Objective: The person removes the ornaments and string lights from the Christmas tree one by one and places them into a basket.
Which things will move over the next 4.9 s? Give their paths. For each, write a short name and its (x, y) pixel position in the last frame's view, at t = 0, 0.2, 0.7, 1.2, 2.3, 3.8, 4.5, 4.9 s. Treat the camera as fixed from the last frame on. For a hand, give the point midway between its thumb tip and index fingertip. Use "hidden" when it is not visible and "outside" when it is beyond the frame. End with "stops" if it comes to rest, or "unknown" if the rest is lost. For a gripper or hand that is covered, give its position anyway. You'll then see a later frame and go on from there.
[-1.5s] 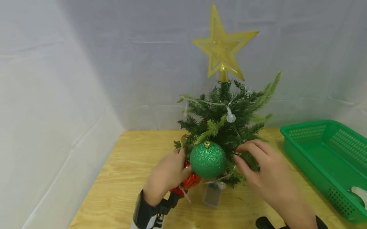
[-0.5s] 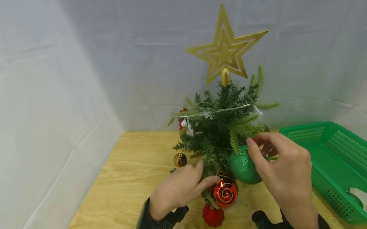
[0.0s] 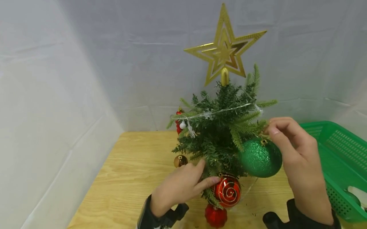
green glitter ball ornament: (261, 158) (259, 153) (250, 157) (262, 164) (331, 162) (327, 169) (317, 144) (317, 144)
right hand: (261, 129) (266, 122) (259, 120) (257, 123) (351, 150) (327, 164) (325, 164) (321, 163)

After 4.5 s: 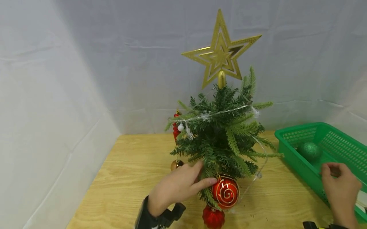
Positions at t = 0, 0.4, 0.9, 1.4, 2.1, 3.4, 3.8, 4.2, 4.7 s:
red ball ornament with gold swirls: (225, 192) (225, 192) (225, 192) (225, 192) (225, 192) (216, 190) (220, 190) (222, 190) (221, 193)
left hand: (206, 173) (206, 173) (206, 172) (186, 165) (173, 124) (178, 149) stops
right hand: (319, 164) (316, 163) (302, 150) (285, 146) (272, 148) (209, 164) (211, 161) (212, 159) (213, 165)

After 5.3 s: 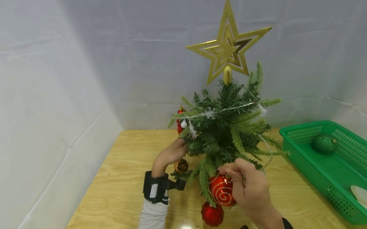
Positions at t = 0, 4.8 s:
red ball ornament with gold swirls: (222, 190) (332, 164)
right hand: (225, 169) (333, 138)

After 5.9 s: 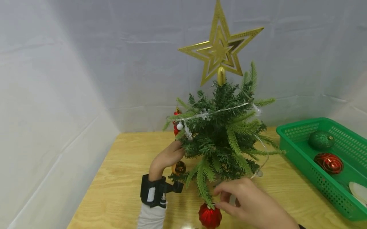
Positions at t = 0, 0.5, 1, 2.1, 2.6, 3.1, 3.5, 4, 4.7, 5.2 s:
red ribbed ball ornament: (210, 216) (210, 215) (218, 215) (220, 216) (219, 204) (218, 190) (221, 190) (224, 187) (236, 186) (269, 175)
right hand: (207, 198) (203, 199) (209, 194) (215, 196) (217, 188) (218, 185) (216, 173) (225, 166) (245, 157) (278, 146)

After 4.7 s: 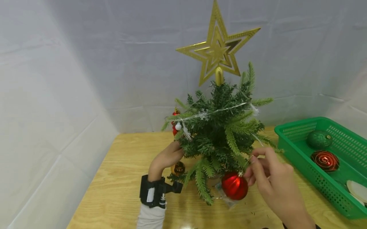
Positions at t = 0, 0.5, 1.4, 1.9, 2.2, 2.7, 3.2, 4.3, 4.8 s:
red ribbed ball ornament: (235, 186) hidden (314, 159) (318, 163) (327, 165) (335, 166) (343, 167) (328, 170) (307, 153)
right hand: (243, 157) (276, 145) (313, 135) (321, 141) (329, 142) (343, 145) (342, 149) (329, 164) (305, 150)

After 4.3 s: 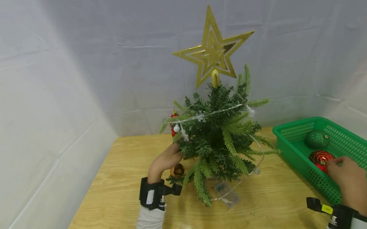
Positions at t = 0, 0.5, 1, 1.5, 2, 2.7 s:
red ribbed ball ornament: (322, 169) (301, 152) (301, 152) (301, 152) hidden hidden
left hand: (173, 154) (173, 154) (173, 155) (174, 155) (180, 155) (183, 159)
right hand: (326, 163) (302, 150) (255, 151) (256, 153) (261, 144) (267, 143)

